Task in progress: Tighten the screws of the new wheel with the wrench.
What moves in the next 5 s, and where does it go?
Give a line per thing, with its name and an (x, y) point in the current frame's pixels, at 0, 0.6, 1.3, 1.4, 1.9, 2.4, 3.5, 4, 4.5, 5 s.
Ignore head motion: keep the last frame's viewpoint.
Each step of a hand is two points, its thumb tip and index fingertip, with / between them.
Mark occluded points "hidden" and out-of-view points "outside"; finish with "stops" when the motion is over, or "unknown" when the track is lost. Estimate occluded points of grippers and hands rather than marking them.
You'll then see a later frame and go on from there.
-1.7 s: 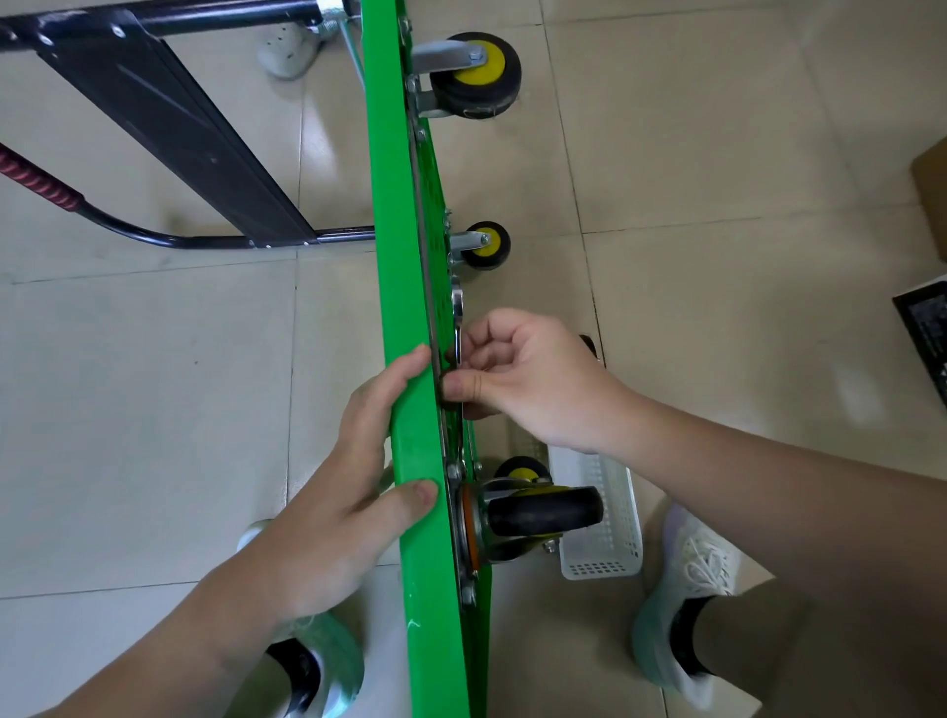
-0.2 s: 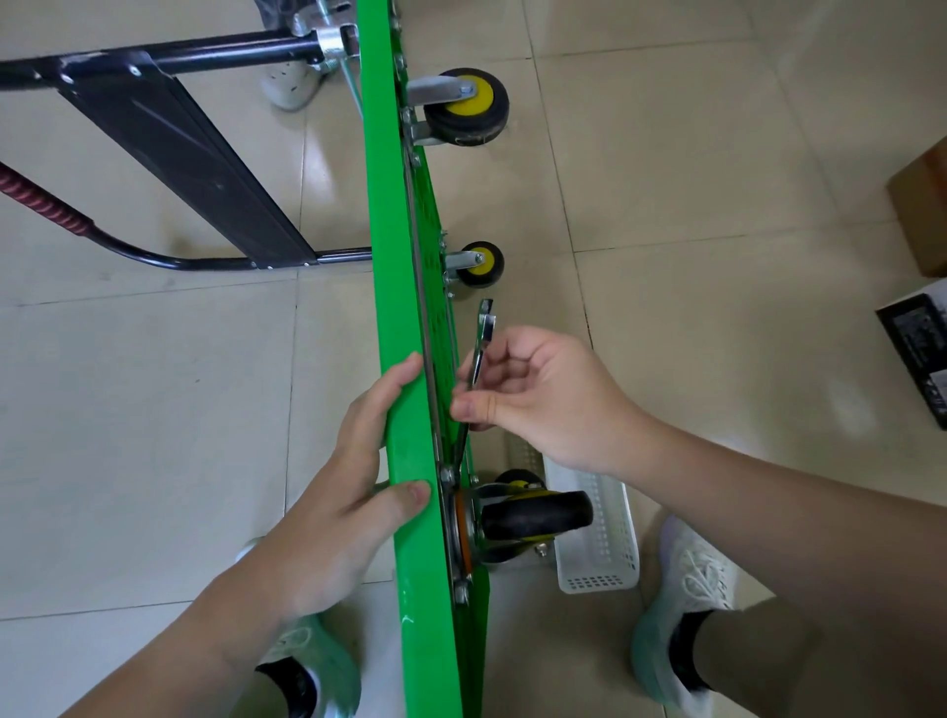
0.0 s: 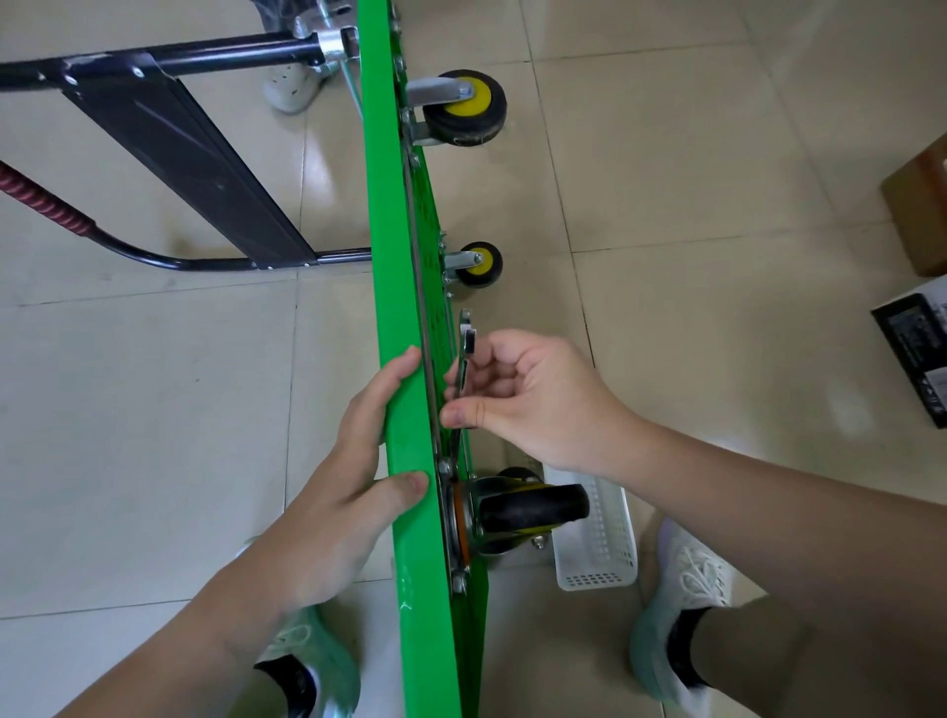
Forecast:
silver open-ended wrench: (462, 394) (449, 383) (472, 335) (474, 326) (453, 397) (446, 387) (447, 380) (459, 417) (470, 340) (457, 389)
right hand: (444, 422)/(454, 384) (437, 397)/(445, 377) (463, 330)/(471, 323) (461, 331)/(471, 313) (440, 424)/(448, 388) (434, 411)/(444, 379) (436, 390)/(442, 370) (446, 416)/(452, 418) (458, 353)/(465, 336) (446, 422)/(450, 384)

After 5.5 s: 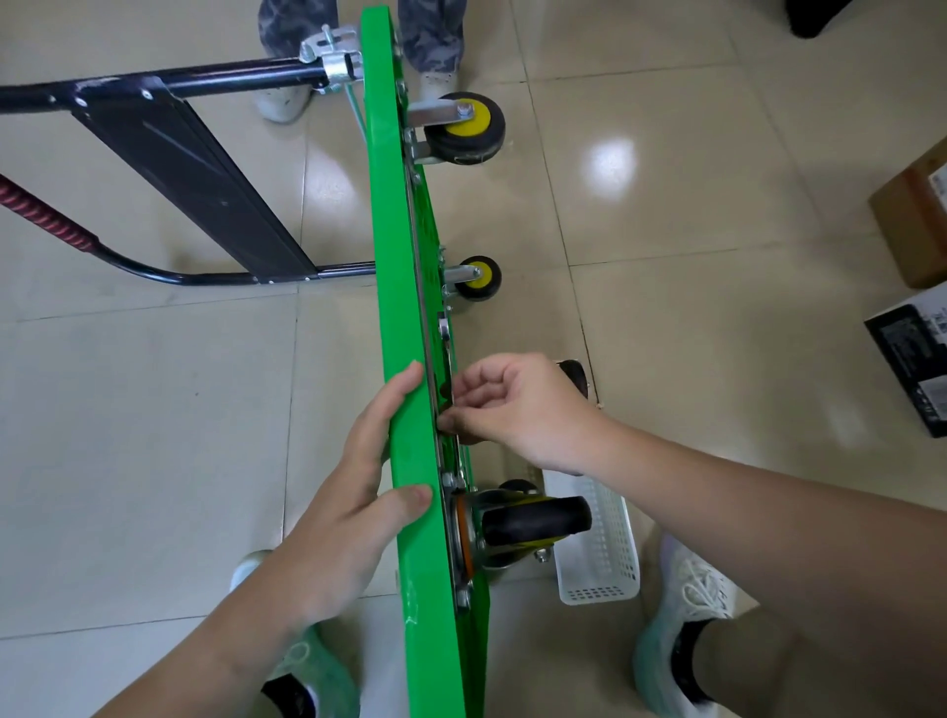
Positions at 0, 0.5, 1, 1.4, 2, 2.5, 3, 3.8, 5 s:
right hand: (439, 424)/(447, 397) (440, 418)/(448, 398) (444, 412)/(451, 411) (452, 391)/(459, 395) (448, 432)/(453, 393) (443, 420)/(451, 390) (437, 422)/(447, 394) (447, 414)/(454, 403) (439, 407)/(441, 375)

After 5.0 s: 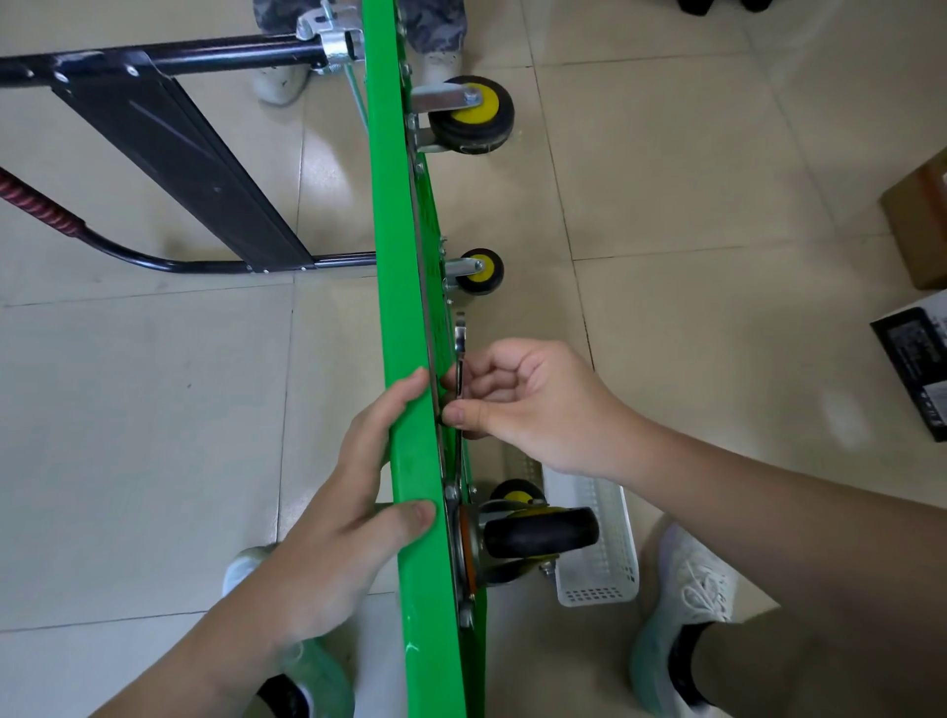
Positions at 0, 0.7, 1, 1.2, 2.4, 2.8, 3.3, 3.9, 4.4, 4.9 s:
silver open-ended wrench: (459, 400) (462, 407) (460, 403) (460, 403) (513, 387) (482, 385) (472, 427) (472, 421) (462, 402) (461, 419)
right hand: (446, 420)/(449, 386) (449, 402)/(447, 376) (446, 395)/(444, 377) (445, 392)/(446, 378) (485, 348)/(484, 363) (474, 355)/(448, 341) (463, 417)/(456, 394) (460, 410)/(447, 386) (455, 397)/(443, 371) (446, 399)/(451, 402)

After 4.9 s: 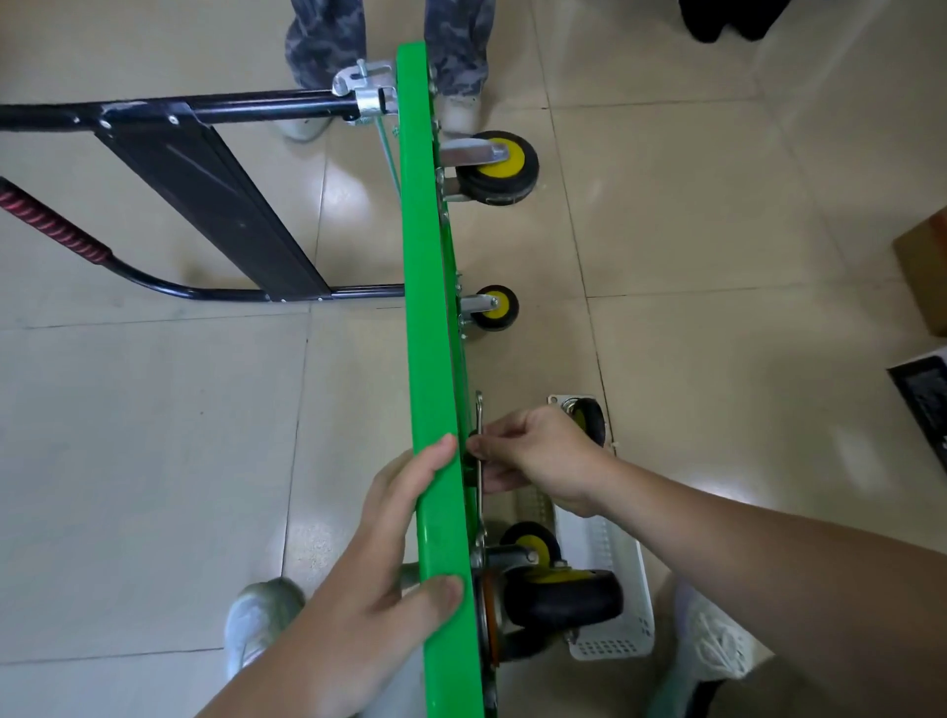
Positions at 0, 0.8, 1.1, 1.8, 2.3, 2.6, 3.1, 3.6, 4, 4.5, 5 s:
silver open-ended wrench: (479, 466) (493, 477) (486, 485) (481, 478) (478, 459) (481, 477) (500, 439) (492, 500) (489, 469) (481, 458) (481, 482)
right hand: (466, 447)/(469, 448) (488, 491)/(479, 454) (480, 505)/(472, 469) (467, 484)/(472, 466) (467, 450)/(471, 428) (468, 463)/(475, 458) (487, 442)/(488, 414) (479, 524)/(478, 490) (474, 490)/(479, 458) (469, 467)/(474, 445) (468, 470)/(476, 468)

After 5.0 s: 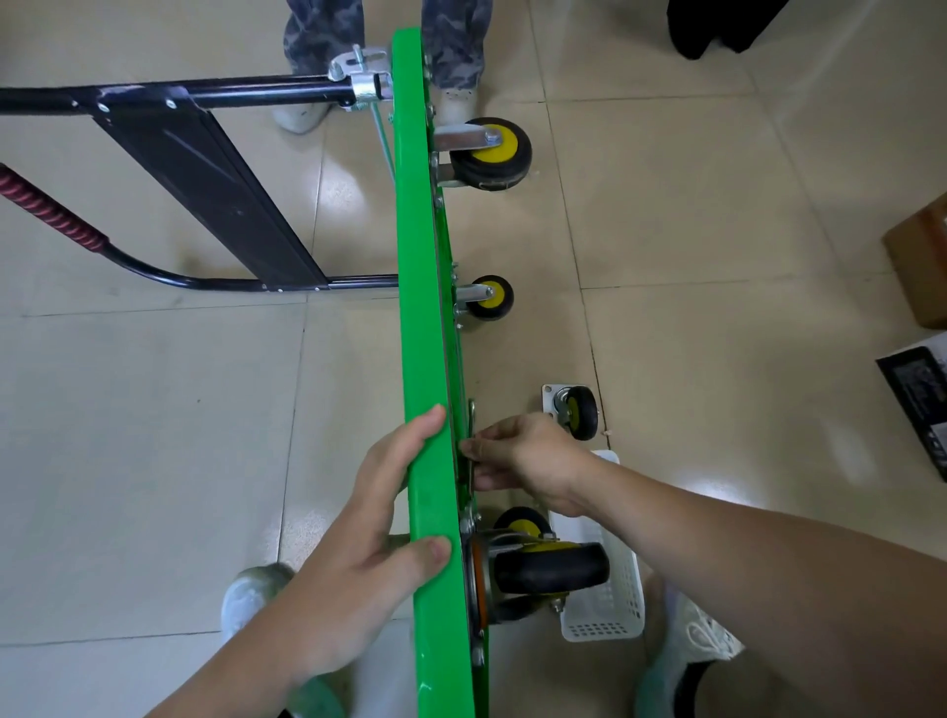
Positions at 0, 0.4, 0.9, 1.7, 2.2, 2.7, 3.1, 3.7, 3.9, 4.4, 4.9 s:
silver open-ended wrench: (472, 459) (490, 391) (483, 466) (467, 432) (475, 468) (486, 426) (480, 457) (479, 472) (470, 447) (482, 446) (475, 431)
right hand: (459, 446)/(468, 447) (484, 391)/(486, 374) (472, 491)/(471, 457) (457, 435)/(461, 417) (460, 462)/(466, 462) (473, 432)/(476, 406) (462, 477)/(466, 450) (465, 488)/(460, 450) (457, 461)/(445, 437) (469, 465)/(458, 437) (461, 431)/(457, 414)

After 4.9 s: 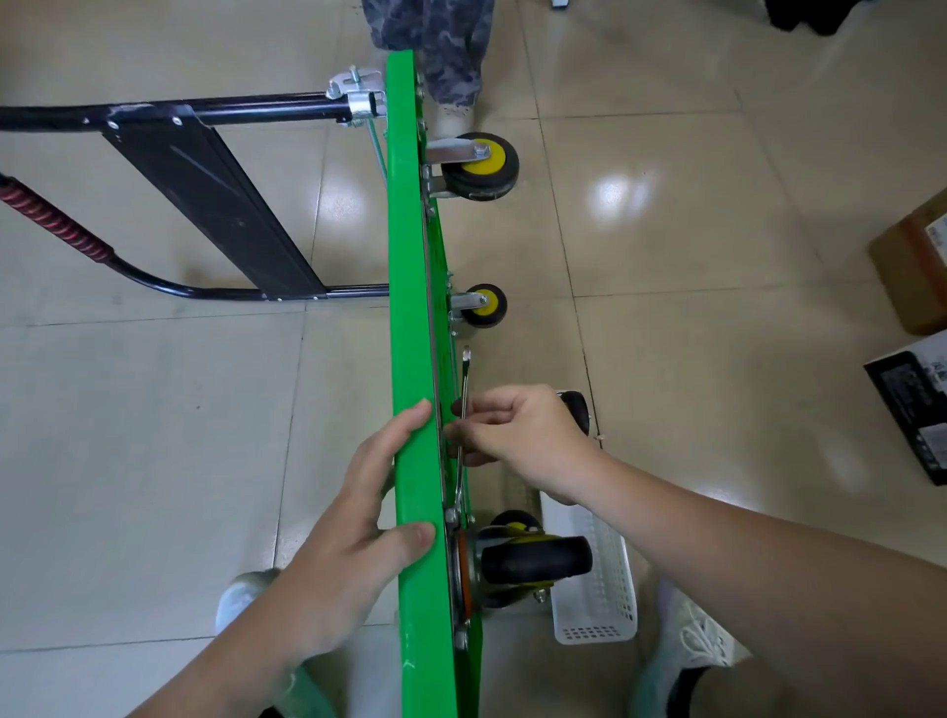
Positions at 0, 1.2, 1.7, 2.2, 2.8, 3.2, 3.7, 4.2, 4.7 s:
right hand: (449, 429)/(447, 413) (462, 451)/(459, 422) (451, 468)/(441, 439) (442, 447)/(430, 422) (450, 422)/(456, 419) (454, 444)/(448, 424) (451, 432)/(441, 411) (456, 429)/(447, 409) (447, 423)/(434, 402)

